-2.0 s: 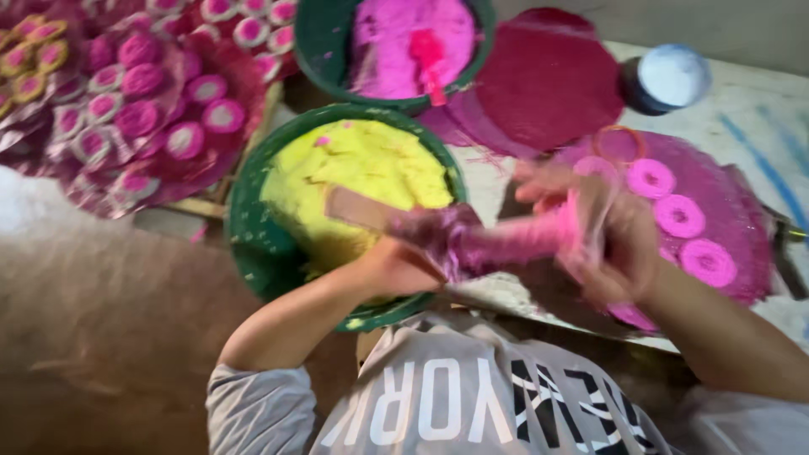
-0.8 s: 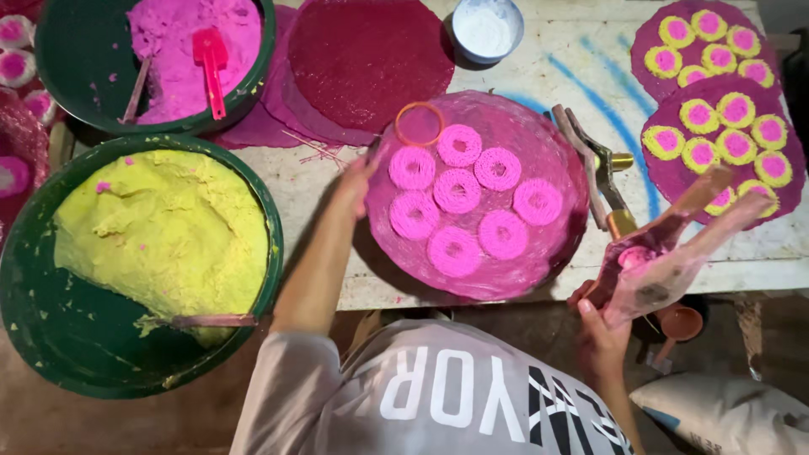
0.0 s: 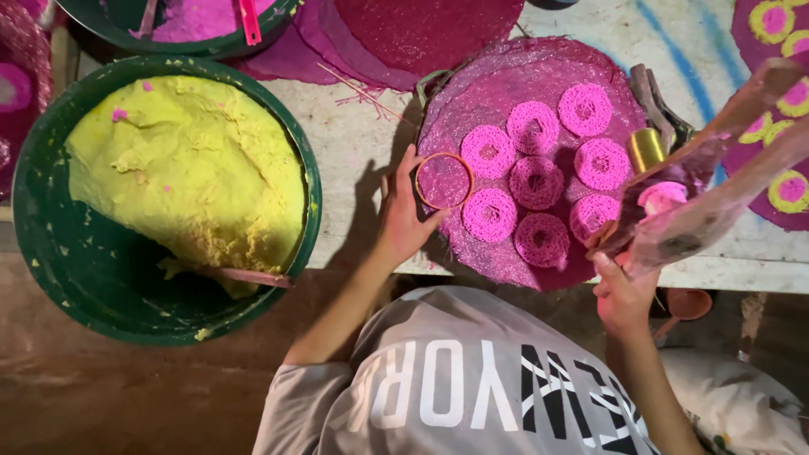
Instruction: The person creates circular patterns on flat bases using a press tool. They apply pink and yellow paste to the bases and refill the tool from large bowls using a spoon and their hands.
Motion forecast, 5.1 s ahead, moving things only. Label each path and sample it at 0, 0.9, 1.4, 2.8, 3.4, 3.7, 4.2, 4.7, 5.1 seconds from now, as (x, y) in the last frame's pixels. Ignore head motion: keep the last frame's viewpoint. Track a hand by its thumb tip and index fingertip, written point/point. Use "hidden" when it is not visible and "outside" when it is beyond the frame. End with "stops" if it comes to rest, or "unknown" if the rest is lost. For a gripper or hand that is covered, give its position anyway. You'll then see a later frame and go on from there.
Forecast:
wooden press with brass nozzle (pink paste): (676, 202) (455, 168) (449, 169) (669, 209) (679, 203) (630, 130) outside (361, 36) (361, 36)
wooden press with brass nozzle (yellow paste): (660, 114) (660, 114) (660, 114) (660, 114) (660, 114) (660, 114) (660, 114) (660, 114) (624, 135)
thin orange ring: (444, 181) (440, 202) (440, 202) (438, 183) (432, 183) (391, 164) (345, 221) (353, 230) hidden
round magenta mat with pink paste circles: (531, 164) (507, 186) stops
left hand: (450, 212)/(409, 146) (329, 111)/(359, 117) (358, 120)/(373, 123) (437, 205)/(456, 174) (442, 213)/(418, 145) (409, 194)/(361, 134) (369, 240)/(322, 195) (371, 240)/(329, 205) (366, 223)/(337, 185)
right hand: (599, 259)/(621, 225) (522, 175)/(542, 218) (508, 177)/(537, 203) (720, 269)/(628, 245) (705, 273)/(621, 240) (663, 177)/(586, 182) (373, 7)/outside (646, 145)/(697, 89) (605, 194)/(652, 153)

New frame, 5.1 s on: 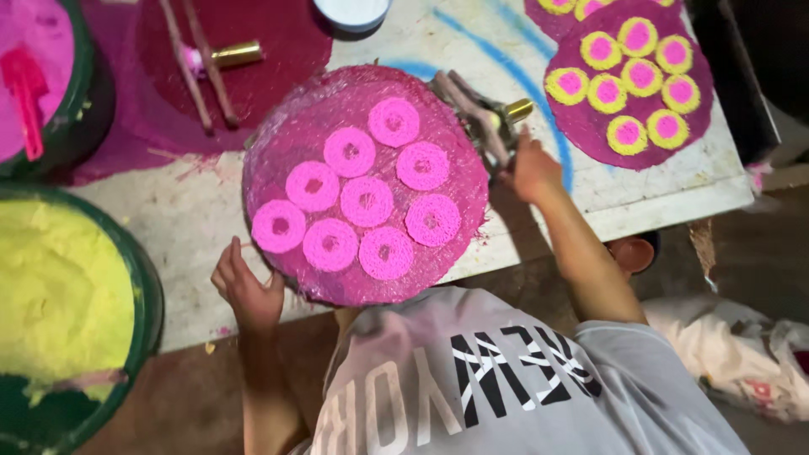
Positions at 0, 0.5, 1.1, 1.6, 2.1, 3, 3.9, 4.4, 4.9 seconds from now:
wooden press with brass nozzle (yellow paste): (483, 123) (294, 187) (170, 269) (156, 265) (258, 197) (271, 253) (322, 199) (332, 187) (296, 194)
left hand: (279, 268)/(235, 239) (153, 187)/(215, 113) (108, 210)/(163, 209) (99, 189)/(158, 186) (190, 141)/(224, 151) (200, 204)/(232, 209) (251, 139)/(277, 150) (332, 160)/(365, 169) (336, 221)/(291, 171)
right hand: (502, 178)/(529, 131) (457, 163)/(446, 192) (323, 198)/(368, 209) (356, 172)/(388, 198) (370, 156)/(394, 162) (375, 198)/(397, 196) (411, 160)/(430, 163) (431, 153)/(449, 168) (427, 181)/(431, 158)

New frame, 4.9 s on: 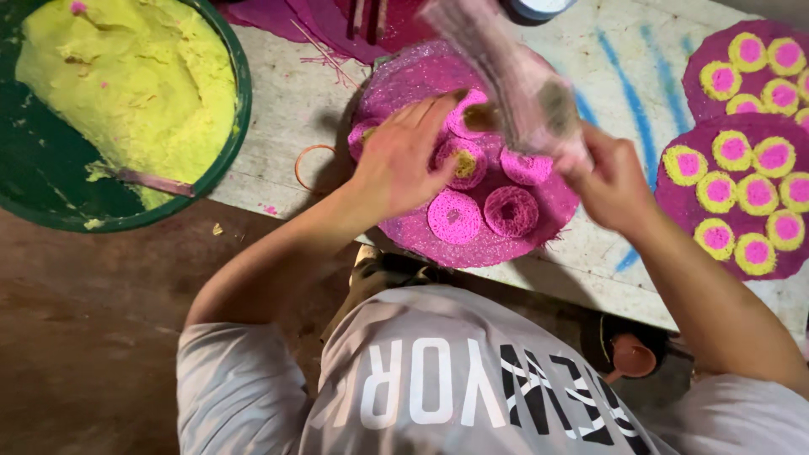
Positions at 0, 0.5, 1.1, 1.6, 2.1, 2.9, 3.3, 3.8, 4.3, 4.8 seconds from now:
wooden press with brass nozzle (yellow paste): (521, 88) (305, 351) outside outside outside outside outside outside outside outside
flat wooden spatula: (154, 182) (154, 182) (143, 201) (137, 210) (58, 74) (115, 171) (91, 111) outside (27, 16) (77, 74)
left hand: (450, 163)/(445, 97) (299, 373)/(349, 323) outside/(3, 254) outside outside outside (14, 147)/outside outside outside outside
right hand: (554, 166)/(559, 152) (376, 386)/(379, 295) (88, 264)/(127, 234) (159, 227)/(151, 192) (65, 95)/(31, 66) (159, 187)/(115, 171) (109, 121)/(87, 97) (67, 95)/(60, 59) (106, 103)/(79, 56) (76, 101)/(62, 64)

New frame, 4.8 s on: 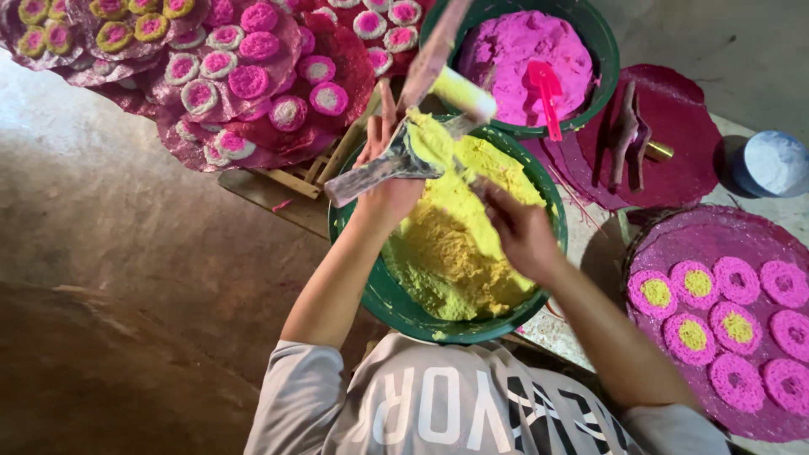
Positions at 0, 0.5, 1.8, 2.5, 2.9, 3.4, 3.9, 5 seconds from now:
wooden press with brass nozzle (yellow paste): (407, 145) (438, 195) (393, 192) (387, 161) (384, 141) (727, 340) outside outside
flat wooden spatula: (474, 183) (455, 160) (542, 222) (445, 202) (451, 259) (478, 299) stops
left hand: (423, 154)/(415, 119) (453, 206)/(440, 162) (404, 194)/(401, 171) (400, 176)/(388, 135) (402, 185)/(401, 155) (661, 299)/(681, 307) (783, 411)/(789, 397) (736, 242)/(757, 251)
right hand: (488, 205)/(484, 178) (479, 177)/(468, 159) (515, 229)/(499, 208) (465, 221)/(460, 202) (492, 256)/(487, 217) outside outside outside

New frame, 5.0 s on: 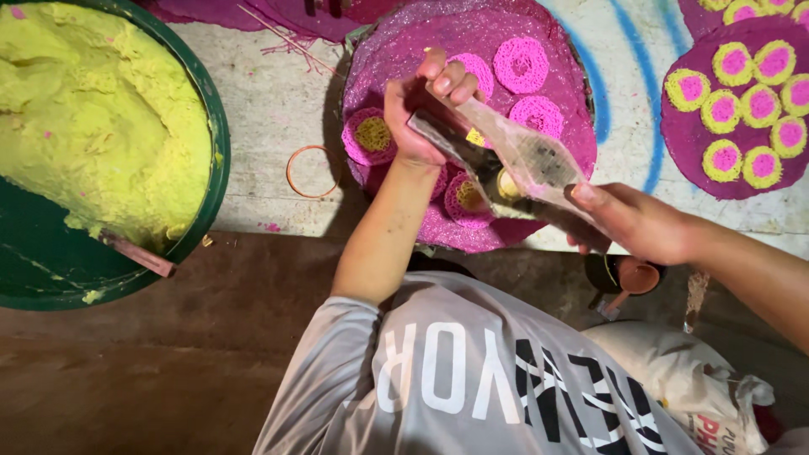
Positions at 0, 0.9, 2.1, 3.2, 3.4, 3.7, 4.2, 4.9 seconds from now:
wooden press with brass nozzle (yellow paste): (518, 164) (577, 148) (569, 62) (487, 48) (477, 47) (453, 35) (310, 52) (277, 127)
left hand: (404, 74)/(427, 78) (492, 38)/(511, 47) outside outside outside outside (211, 212)/(223, 175) (345, 188)/(355, 176)
right hand: (580, 188)/(571, 230) (632, 178)/(616, 238) (625, 104)/(586, 149) (546, 77)/(561, 122) (534, 76)/(546, 116) (513, 61)/(519, 93) (340, 94)/(339, 123) (389, 144)/(382, 106)

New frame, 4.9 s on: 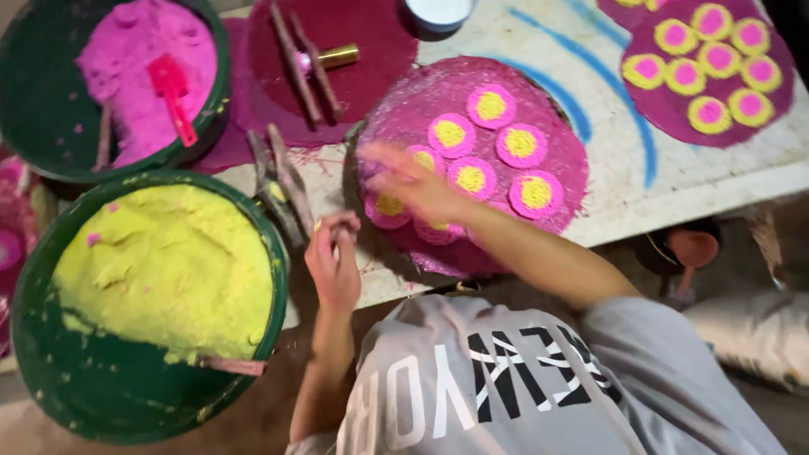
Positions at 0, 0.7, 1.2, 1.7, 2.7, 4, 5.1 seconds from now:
wooden press with brass nozzle (pink paste): (307, 63) (307, 63) (307, 63) (307, 63) (307, 63) (433, 106) (403, 191)
thin orange ring: (327, 249) (327, 249) (327, 249) (327, 249) (327, 249) (397, 226) (402, 223)
round magenta mat with pink paste circles: (471, 167) (476, 182) (489, 186) (754, 154) (741, 171) stops
left hand: (347, 229)/(352, 217) (387, 165)/(376, 157) (408, 151)/(416, 131) (666, 109)/(690, 90) (427, 184)/(411, 161) (376, 225)/(369, 228) (294, 198)/(324, 198)
right hand: (378, 185)/(366, 157) (573, 164)/(592, 148) (594, 150)/(603, 149) outside (609, 141)/(605, 132) (477, 123)/(455, 140) (434, 179)/(469, 182)

